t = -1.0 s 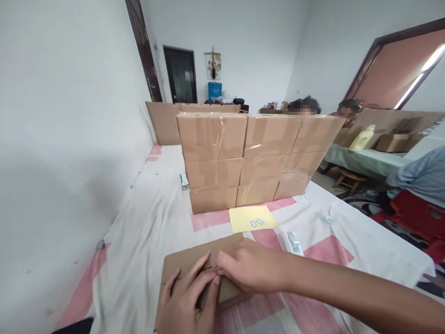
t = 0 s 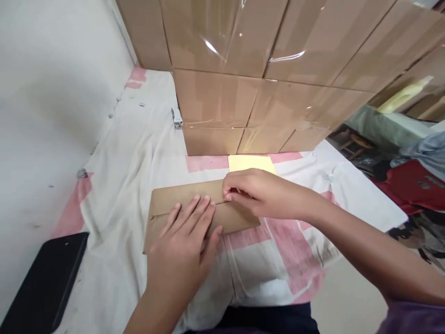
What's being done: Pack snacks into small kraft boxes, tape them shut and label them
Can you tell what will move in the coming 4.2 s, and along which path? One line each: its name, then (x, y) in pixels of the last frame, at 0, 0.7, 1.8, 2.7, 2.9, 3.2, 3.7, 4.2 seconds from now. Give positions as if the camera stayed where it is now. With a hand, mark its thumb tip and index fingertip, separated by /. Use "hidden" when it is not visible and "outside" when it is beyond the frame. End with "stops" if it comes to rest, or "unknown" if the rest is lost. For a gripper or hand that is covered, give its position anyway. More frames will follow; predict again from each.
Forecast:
small kraft box: (198, 213) (192, 213) (199, 216) (207, 209) (213, 204) (219, 206) (223, 211) (219, 209)
left hand: (215, 224)/(216, 203) (208, 222)/(205, 204) (225, 234)/(223, 206) (219, 228)/(226, 211) (219, 225)/(226, 210) (212, 229)/(224, 213) (215, 206)/(210, 213) (214, 201)/(208, 203)
right hand: (232, 193)/(232, 202) (216, 197)/(224, 208) (216, 195)/(229, 175) (283, 164)/(284, 161) (264, 208)/(251, 165) (257, 209)/(242, 176) (252, 200)/(237, 188) (252, 204)/(238, 202)

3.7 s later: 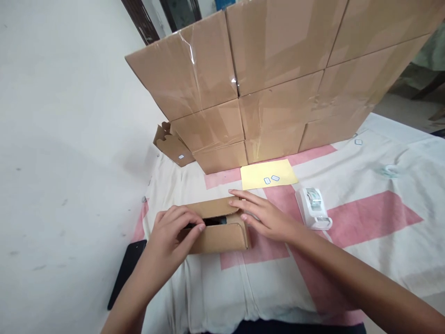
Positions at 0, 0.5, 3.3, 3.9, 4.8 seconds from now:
small blue-edged label sticker: (358, 142) (358, 142) (352, 149) (252, 226) (244, 225)
left hand: (200, 224)/(200, 230) (208, 218)/(206, 220) (208, 221)/(192, 218) stops
right hand: (243, 216)/(227, 205) (246, 219)/(231, 218) (345, 151)/(350, 158) (253, 224)/(256, 227) (243, 230)/(243, 204)

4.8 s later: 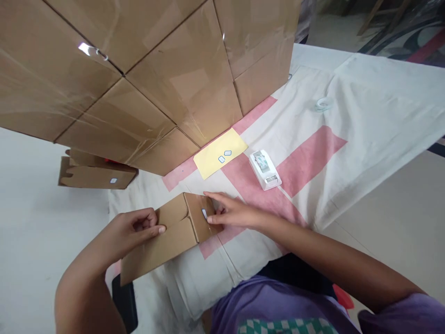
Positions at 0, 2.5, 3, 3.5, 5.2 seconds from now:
small kraft box: (170, 235) hidden (150, 237) (98, 280) hidden

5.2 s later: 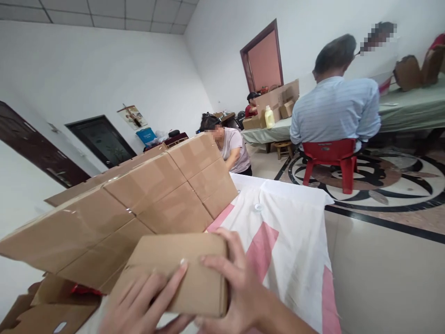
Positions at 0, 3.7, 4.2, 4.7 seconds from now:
small kraft box: (177, 274) (246, 178) stops
small kraft box: (45, 311) outside outside outside
right hand: (199, 331)/(200, 263) outside outside outside

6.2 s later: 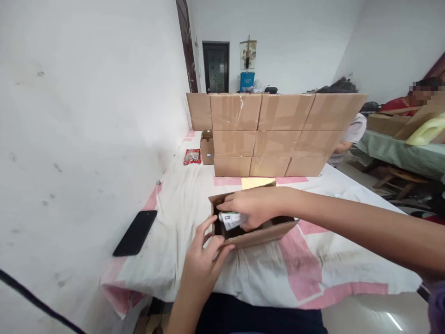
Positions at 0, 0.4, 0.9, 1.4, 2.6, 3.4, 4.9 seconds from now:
small kraft box: (254, 223) (257, 235) (258, 241) (255, 227) (249, 214) (241, 213) (239, 203)
green and white drink carton: (232, 220) (245, 248) (244, 243) (253, 229) hidden hidden hidden
left hand: (226, 243)/(225, 244) (239, 263)/(241, 265) (236, 267)/(240, 266) (232, 241)/(233, 228) (247, 220)/(241, 202) (248, 222)/(240, 202) (247, 206)/(238, 191)
right hand: (244, 226)/(225, 220) (257, 250)/(250, 245) (260, 253)/(252, 249) (314, 206)/(285, 193) (290, 208)/(282, 200) (295, 208)/(298, 215) (296, 211)/(294, 211)

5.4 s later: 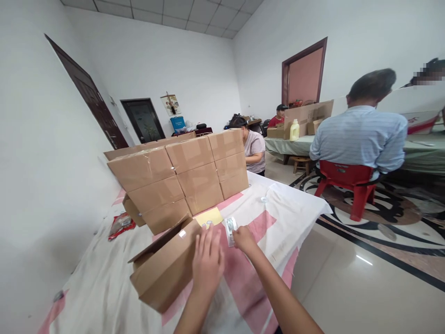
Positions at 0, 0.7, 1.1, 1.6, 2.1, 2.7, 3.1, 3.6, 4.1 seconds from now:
left hand: (216, 248)/(215, 229) (233, 236)/(231, 220) (235, 238)/(231, 220) (236, 239)/(231, 220) (236, 238)/(231, 219) (235, 237)/(230, 218) (234, 237)/(230, 218) (226, 229)/(232, 219) (229, 223)/(231, 219)
right hand: (235, 230)/(235, 236) (237, 231)/(236, 238) (236, 235)/(237, 244) stops

